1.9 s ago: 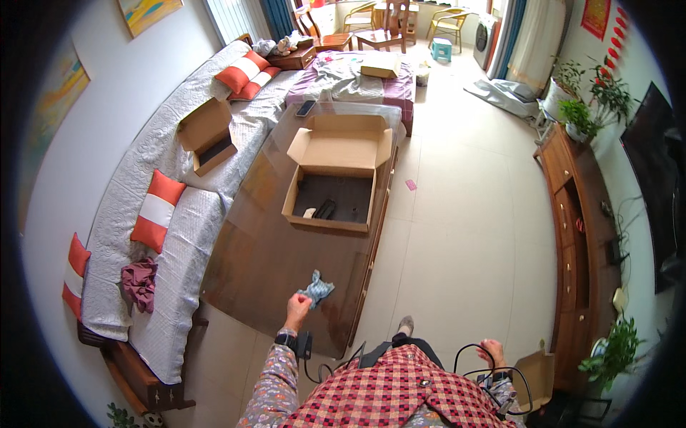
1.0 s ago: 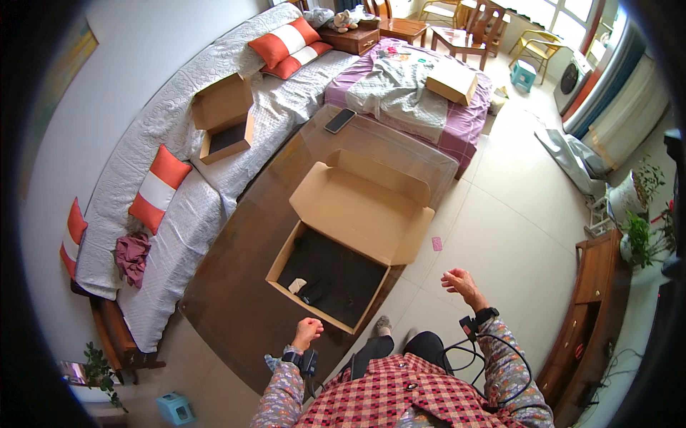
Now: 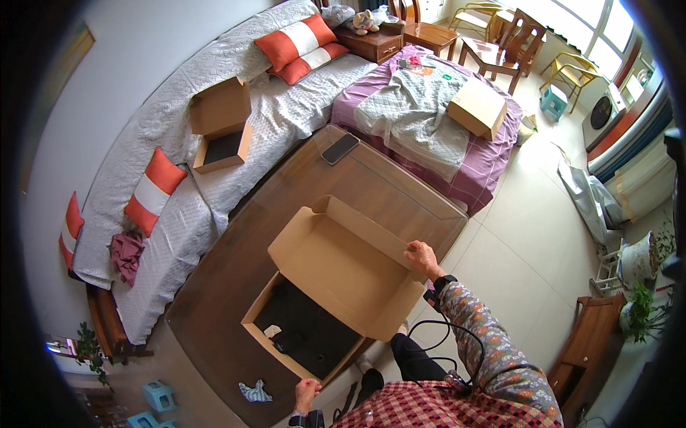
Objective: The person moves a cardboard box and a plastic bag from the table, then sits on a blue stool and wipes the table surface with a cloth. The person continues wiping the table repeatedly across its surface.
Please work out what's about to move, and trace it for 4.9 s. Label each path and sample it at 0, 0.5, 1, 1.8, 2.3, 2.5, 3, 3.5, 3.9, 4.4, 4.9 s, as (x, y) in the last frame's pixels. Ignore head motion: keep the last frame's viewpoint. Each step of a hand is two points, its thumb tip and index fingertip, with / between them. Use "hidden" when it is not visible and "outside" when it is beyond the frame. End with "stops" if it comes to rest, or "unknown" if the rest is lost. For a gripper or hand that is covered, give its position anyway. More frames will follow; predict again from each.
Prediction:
large cardboard box with hinged lid: (326, 302) (315, 311) (284, 341) (298, 332) (292, 336) (286, 338) (296, 328) (403, 224) (431, 151) (415, 101) (414, 108)
left hand: (314, 379)/(316, 380) (308, 379)/(310, 380) (274, 377)/(291, 376) (289, 369)/(296, 365) (282, 373)/(293, 365) (276, 377)/(287, 370) (275, 376)/(287, 362) (376, 269)/(378, 262) (410, 174)/(410, 175) (406, 113)/(401, 118) (407, 125)/(398, 141)
right hand: (407, 251)/(409, 245) (395, 285)/(396, 278) (326, 406)/(308, 388) (356, 337)/(361, 330) (338, 343)/(341, 339) (333, 351)/(340, 341) (362, 331)/(360, 320) (520, 263)/(511, 264) (544, 237)/(538, 242) (543, 209)/(540, 216) (544, 209)/(543, 216)

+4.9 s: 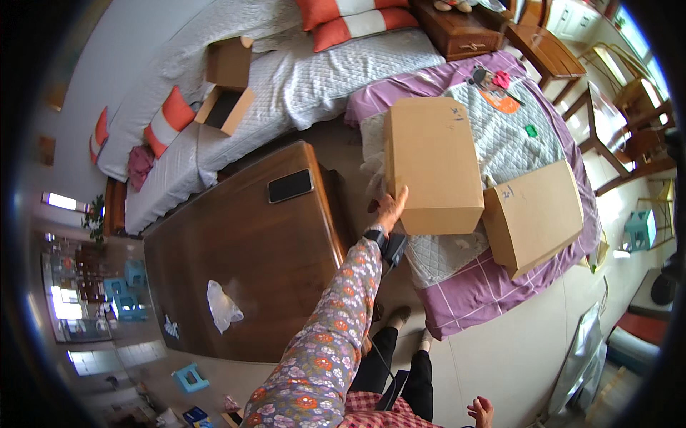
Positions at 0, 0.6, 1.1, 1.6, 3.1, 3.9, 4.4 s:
left hand: (406, 187)/(393, 194) (318, 378)/(322, 378) (319, 413)/(324, 412) outside (196, 413)/(199, 412) (201, 396)/(207, 396) (189, 387)/(197, 387)
right hand: (476, 396)/(475, 395) (482, 337)/(483, 331) (423, 355)/(427, 353) (317, 358)/(325, 358) (189, 349)/(192, 347) (182, 347)/(181, 335) (182, 346)/(179, 337)

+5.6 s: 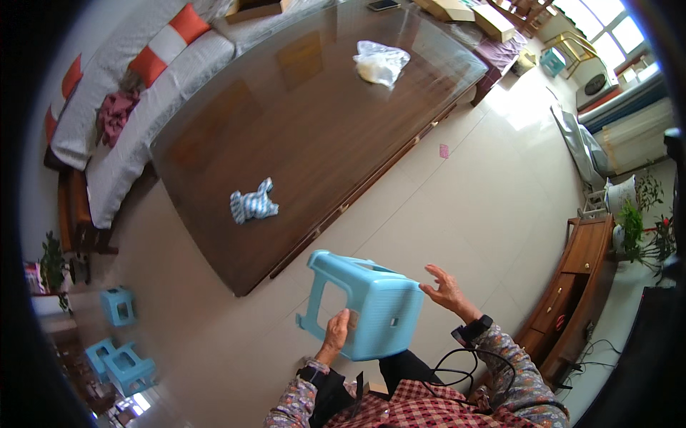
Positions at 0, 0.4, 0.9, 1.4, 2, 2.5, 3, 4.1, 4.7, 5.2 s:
clear plastic bag: (381, 63) (381, 63) (381, 63) (381, 63) (381, 63) (381, 63) (381, 63) (381, 63) (382, 74) (313, 69)
small blue plastic stool: (362, 306) (432, 241) (449, 190) (459, 158) (450, 191) (461, 212) (446, 193) stops
left hand: (345, 311)/(353, 317) (407, 251)/(409, 263) (407, 220)/(415, 232) (395, 181)/(391, 181) (374, 136)/(372, 140) (363, 140)/(364, 146) (372, 137)/(371, 142) (341, 165)/(340, 167) (289, 199)/(278, 199) (254, 194)/(243, 198)
right hand: (419, 285)/(426, 268) (469, 223)/(464, 229) (452, 179)/(454, 196) (449, 185)/(459, 191) (438, 209)/(444, 216) (445, 230)/(452, 234) (428, 183)/(424, 184) (377, 73)/(372, 57) (386, 70)/(386, 70) (322, 64)/(320, 57)

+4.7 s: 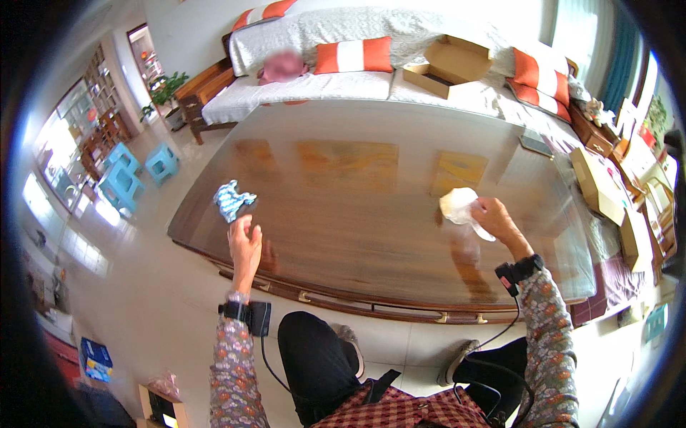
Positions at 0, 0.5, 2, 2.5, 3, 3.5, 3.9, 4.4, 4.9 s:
clear plastic bag: (463, 209) (394, 147) (379, 134) stops
blue and white striped cloth: (232, 200) (245, 193) (462, 267) (272, 245) (512, 266) (314, 229) (481, 236) (445, 206) (407, 179)
left hand: (256, 228)/(249, 218) (256, 202)/(249, 196) (451, 299)/(457, 278) (280, 261)/(275, 245) (501, 296)/(509, 276) (318, 248)/(316, 229) (471, 255)/(480, 240) (439, 222)/(449, 207) (405, 192)/(409, 189)
right hand: (471, 208)/(474, 210) (403, 146)/(413, 141) (541, 268)/(540, 259) (540, 267)/(539, 261) (552, 268)/(552, 262) (559, 274)/(560, 268) stops

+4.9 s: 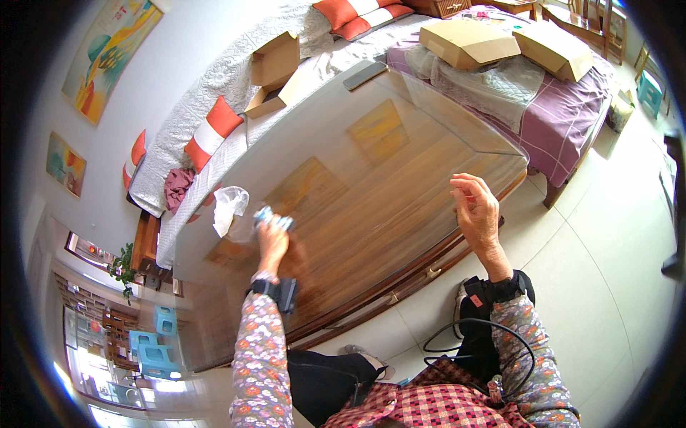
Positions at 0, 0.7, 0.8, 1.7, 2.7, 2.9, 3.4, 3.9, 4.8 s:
blue and white striped cloth: (271, 220) (307, 196) (276, 210) (405, 164) (481, 163) (389, 151) (314, 144) (474, 148) (412, 103)
left hand: (280, 229)/(282, 223) (310, 214)/(311, 197) (280, 221)/(277, 208) (400, 188)/(405, 167) (466, 192)/(477, 167) (383, 173)/(388, 153) (322, 151)/(317, 145) (457, 176)/(469, 154) (412, 118)/(413, 105)
right hand: (457, 188)/(454, 182) (462, 187)/(460, 181) (459, 189)/(458, 183) (458, 185)/(457, 179) (449, 195)/(447, 186) (445, 202)/(444, 191) unknown

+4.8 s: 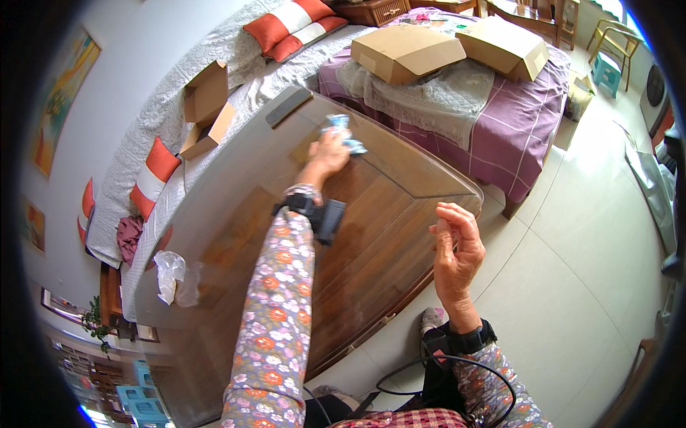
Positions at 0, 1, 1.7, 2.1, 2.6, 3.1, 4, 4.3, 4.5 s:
blue and white striped cloth: (342, 134) (235, 190) (422, 179) (223, 253) (258, 285) (320, 297) (331, 306) (253, 366) (215, 396)
left hand: (342, 151)/(343, 135) (242, 192)/(238, 186) (412, 218)/(423, 191) (232, 269)/(227, 253) (269, 306)/(263, 287) (327, 331)/(324, 305) (349, 338)/(340, 315) (269, 391)/(258, 375) (235, 408)/(218, 398)
right hand: (439, 221)/(440, 211) (403, 245)/(401, 237) (415, 232)/(410, 225) (401, 231)/(396, 225) (415, 222)/(409, 215) (421, 215)/(417, 208) (382, 231)/(376, 225) (370, 236)/(363, 230) (360, 244)/(353, 237)

